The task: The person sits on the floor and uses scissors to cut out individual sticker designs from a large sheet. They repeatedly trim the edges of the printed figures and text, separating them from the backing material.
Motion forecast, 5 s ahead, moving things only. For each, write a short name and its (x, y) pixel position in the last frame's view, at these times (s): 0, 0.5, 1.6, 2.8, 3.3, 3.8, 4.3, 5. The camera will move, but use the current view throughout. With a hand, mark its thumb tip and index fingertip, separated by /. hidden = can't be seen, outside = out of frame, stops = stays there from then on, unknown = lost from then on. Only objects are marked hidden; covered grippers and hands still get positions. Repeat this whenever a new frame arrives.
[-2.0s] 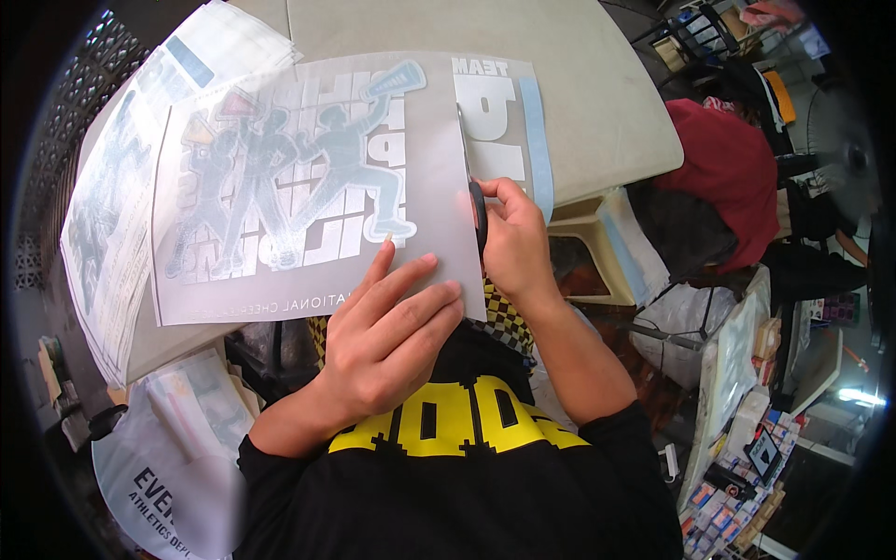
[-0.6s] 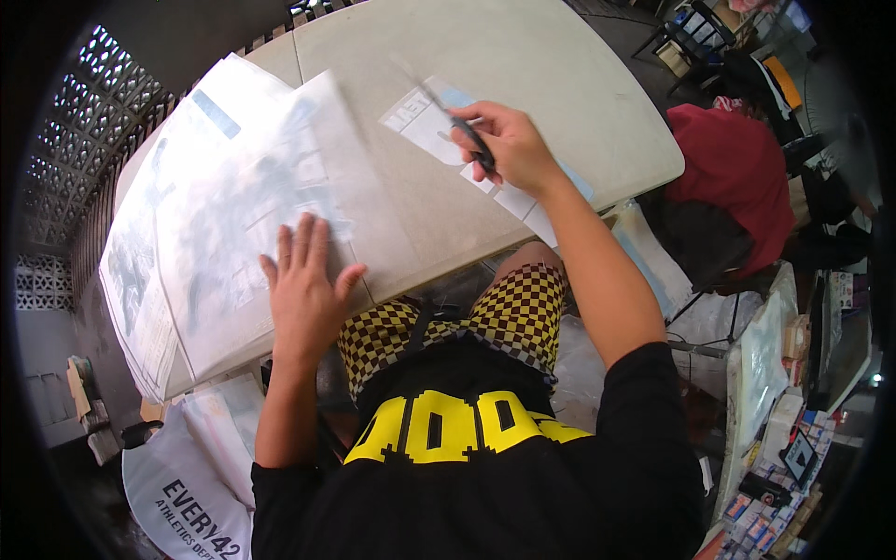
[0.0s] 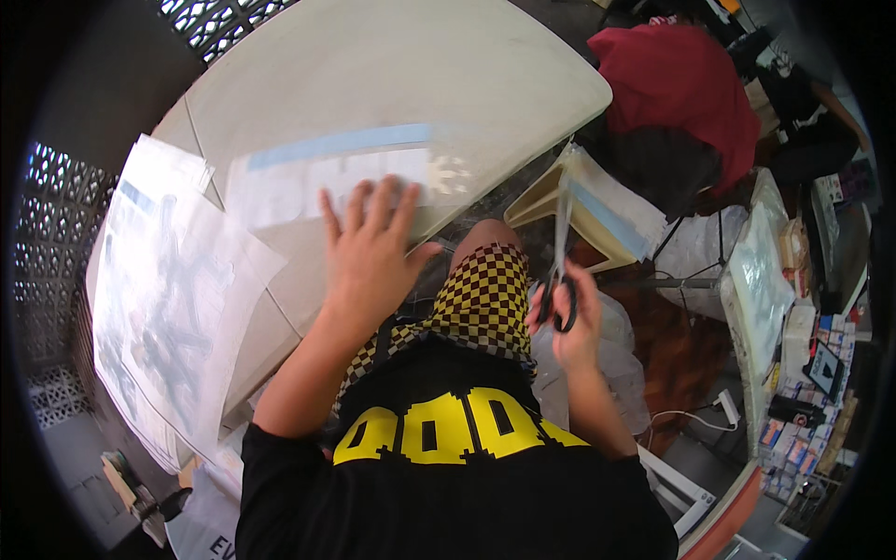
black-handled scissors: (559, 263) (496, 261) (479, 275) (532, 255) (518, 268) (328, 390) (558, 249) (673, 248)
TEAM lettering strip with blue stripe: (343, 171) (337, 209) (338, 214) (373, 180) (368, 200) (383, 195) (355, 191) (277, 200)
left hand: (431, 246)/(416, 188) (432, 228)/(442, 210) (435, 230)/(449, 214) (371, 217)/(356, 190) (440, 219)/(438, 180) (389, 350)/(452, 347) (280, 207)/(264, 183) (185, 228)/(176, 198)
right hand: (556, 286)/(557, 254) (491, 301)/(495, 266) (470, 299)/(474, 272) (520, 287)/(532, 259) (500, 311)/(517, 268) (373, 432)/(354, 372) (546, 289)/(554, 257) (699, 329)/(598, 212)

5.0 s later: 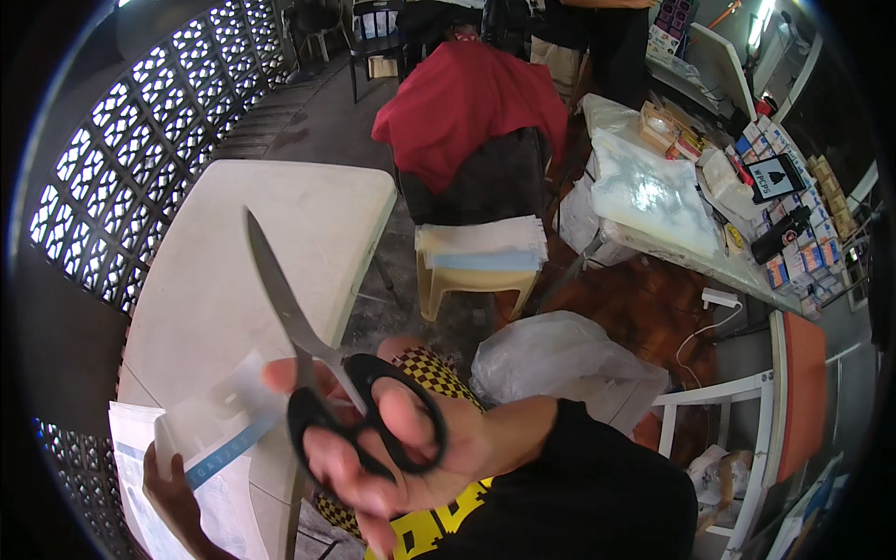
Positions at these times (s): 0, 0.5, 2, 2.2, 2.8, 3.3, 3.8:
black-handled scissors: (322, 353) (353, 420) (366, 450) (365, 450) (360, 444) (345, 433) (339, 422)
TEAM lettering strip with blue stripe: (224, 417) (242, 437) (259, 447) (260, 448) (264, 451) (268, 453) (273, 455)
left hand: (176, 462)/(159, 443) (281, 475)/(250, 448) (312, 435)/(311, 421) unknown
right hand: (396, 383)/(268, 370) (371, 452)/(332, 407) (383, 473)/(360, 442) (380, 472)/(358, 442) (376, 467)/(356, 439) (352, 454)/(342, 427) (346, 441)/(333, 418)

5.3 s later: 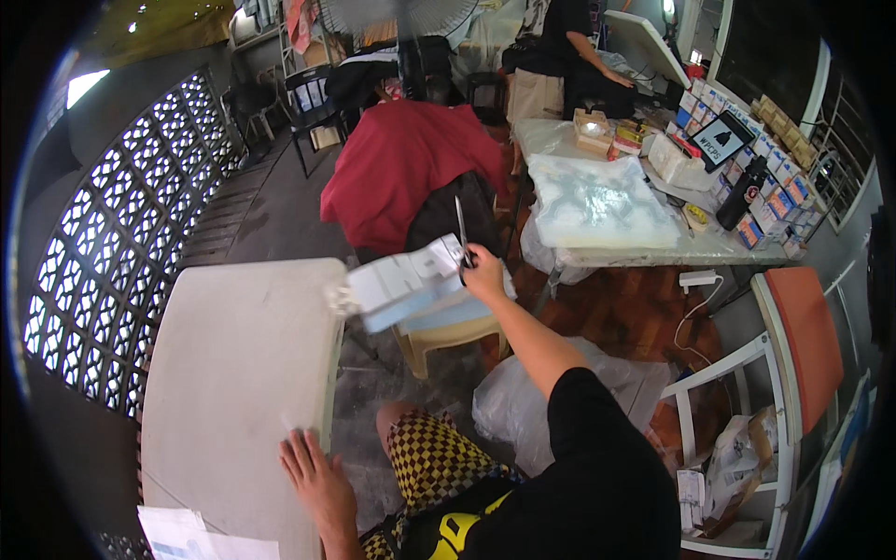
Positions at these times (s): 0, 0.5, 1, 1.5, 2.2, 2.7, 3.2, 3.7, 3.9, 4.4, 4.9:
black-handled scissors: (465, 249) (473, 261) (405, 425) (549, 394) (459, 348) (371, 429) (428, 487) (376, 519) (379, 521) (359, 517) (359, 515)
cheerleader print transfer sheet: (238, 549) (238, 549) (238, 549) (238, 549) outside (254, 549) (256, 533) (264, 533) stops
TEAM lettering strip with blue stripe: (403, 283) (443, 301) stops
small translucent film offcut: (291, 423) (301, 448) (398, 441) hidden hidden hidden hidden hidden hidden hidden hidden
left hand: (334, 463)/(308, 436) (319, 470)/(315, 459) (415, 448)/(410, 443) (399, 484)/(397, 473) outside/(245, 558) (305, 529)/(270, 517) (335, 531)/(317, 516) (330, 527)/(321, 516) (330, 527)/(321, 517) (339, 531)/(325, 516) (340, 534)/(326, 523)
right hand: (461, 267)/(466, 248) (465, 283)/(481, 260) (410, 451)/(401, 419) (553, 401)/(551, 386) (456, 374)/(460, 344) (390, 457)/(384, 433) (457, 503)/(428, 486) (404, 537)/(384, 521) (402, 541)/(386, 525) (376, 538)/(368, 523) (375, 533)/(367, 520)

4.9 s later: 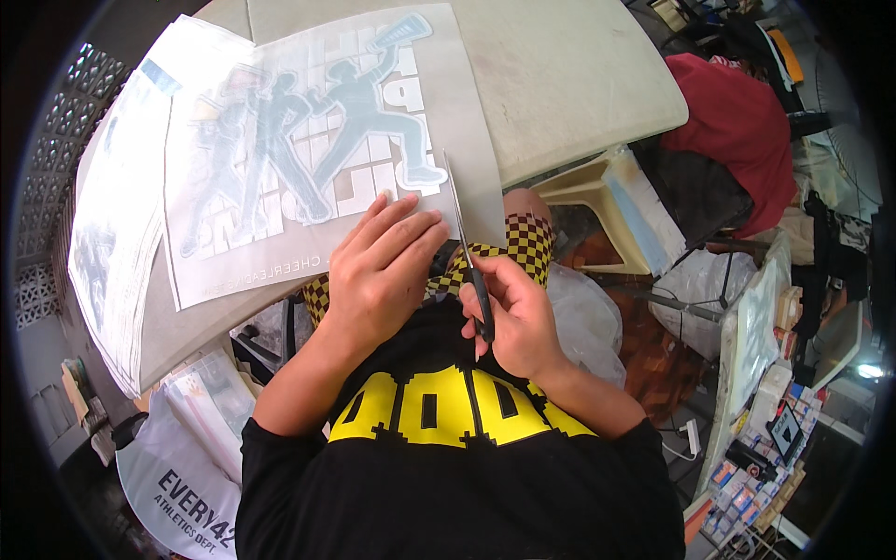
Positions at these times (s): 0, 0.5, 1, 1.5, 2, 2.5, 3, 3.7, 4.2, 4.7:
black-handled scissors: (468, 255) (482, 254) (467, 255) (476, 255) (477, 268) (473, 179) (477, 187) (442, 174) (429, 172) (421, 160)
cheerleader print transfer sheet: (322, 151) (325, 155) (322, 156) (325, 157) (325, 163) (329, 175) (324, 185) (316, 197) (307, 211) (315, 197)
left hand: (422, 246)/(439, 224) (417, 258)/(435, 246) (419, 256)/(436, 239) (439, 259)/(452, 249) (443, 276)/(463, 255) (446, 292)/(473, 281) (369, 193)/(387, 137) (387, 235)/(402, 168) (310, 116)/(371, 136) (302, 151)/(364, 156)
right hand: (463, 291)/(460, 265) (476, 283)/(473, 264) (469, 290)/(462, 257) (466, 278)/(466, 233) (468, 246)/(464, 207) (474, 212)/(470, 178) (471, 222)/(470, 193) (442, 199)/(436, 175) (427, 195)/(420, 172) (417, 182)/(410, 157)

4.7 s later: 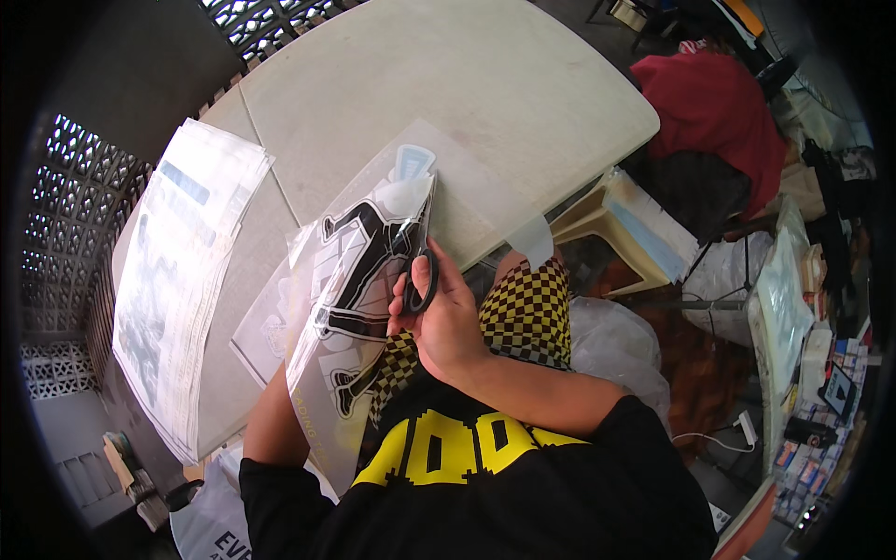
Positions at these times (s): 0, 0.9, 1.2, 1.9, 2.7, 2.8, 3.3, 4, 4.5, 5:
black-handled scissors: (424, 235) (470, 285) (464, 285) (484, 293) (481, 293) (480, 286) (476, 261) (475, 248) (481, 247) (638, 406)
cheerleader print transfer sheet: (343, 280) (351, 312) (339, 293) (338, 297) (336, 299) (336, 299) (335, 300) (330, 304) (336, 303) (370, 280)
long translucent film offcut: hidden hidden hidden hidden hidden hidden hidden (476, 203) (506, 244) (615, 411)
left hand: (324, 243)/(377, 240) (384, 261)/(388, 242) (427, 252)/(420, 211) (415, 263)/(421, 220) unknown
right hand: (424, 256)/(416, 234) (475, 321)/(470, 290) (465, 318)/(462, 288) (490, 324)/(481, 296) (476, 323)/(477, 294) (474, 314)/(476, 287) (473, 290)/(472, 268) (475, 277)/(482, 235) (486, 281)/(493, 242) (632, 399)/(643, 401)

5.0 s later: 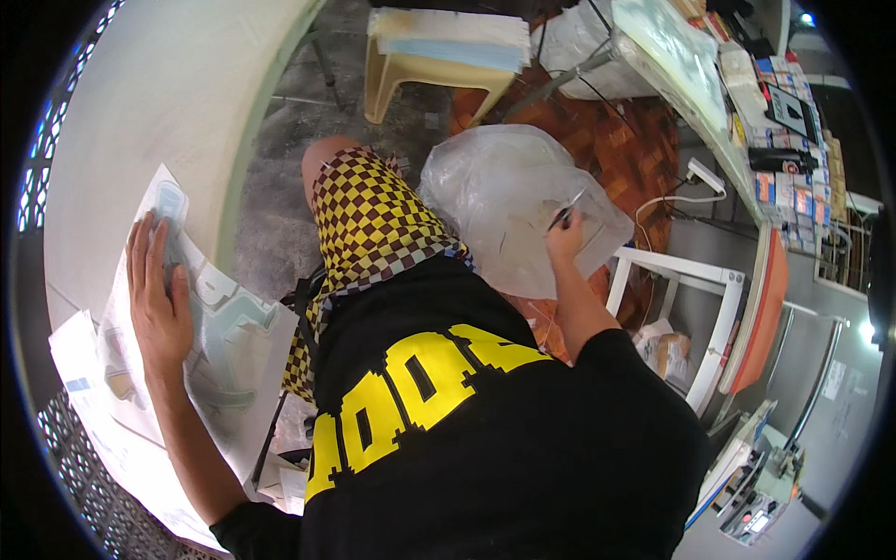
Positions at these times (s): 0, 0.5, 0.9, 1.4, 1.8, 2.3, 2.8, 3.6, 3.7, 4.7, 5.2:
black-handled scissors: (568, 209) (481, 145) (319, 241) (302, 278) (296, 271) (297, 272) (302, 276) (268, 248) (268, 248) (236, 219) (220, 201)
cheerleader print transfer sheet: (189, 343) (129, 253) (109, 257) (123, 266) (121, 268) (123, 268) (121, 268) (124, 286) (125, 286) (126, 302) (129, 316)
left hand: (170, 266)/(163, 222) (217, 244)/(211, 207) (209, 283)/(188, 251) (222, 268)/(217, 253) (225, 272)/(218, 253) (224, 270)/(218, 256) (228, 261)/(218, 240) (233, 280)/(227, 262) (234, 280)/(227, 262) (242, 313)/(232, 294) (258, 344)/(239, 325)
right hand: (558, 206)/(571, 201) (480, 170)/(480, 143) (340, 280)/(313, 217) (328, 316)/(295, 262) (317, 308)/(287, 257) (318, 309)/(286, 259) (323, 313)/(293, 266) (277, 280)/(262, 240) (277, 279)/(262, 240) (243, 248)/(234, 219) (223, 227)/(222, 196)

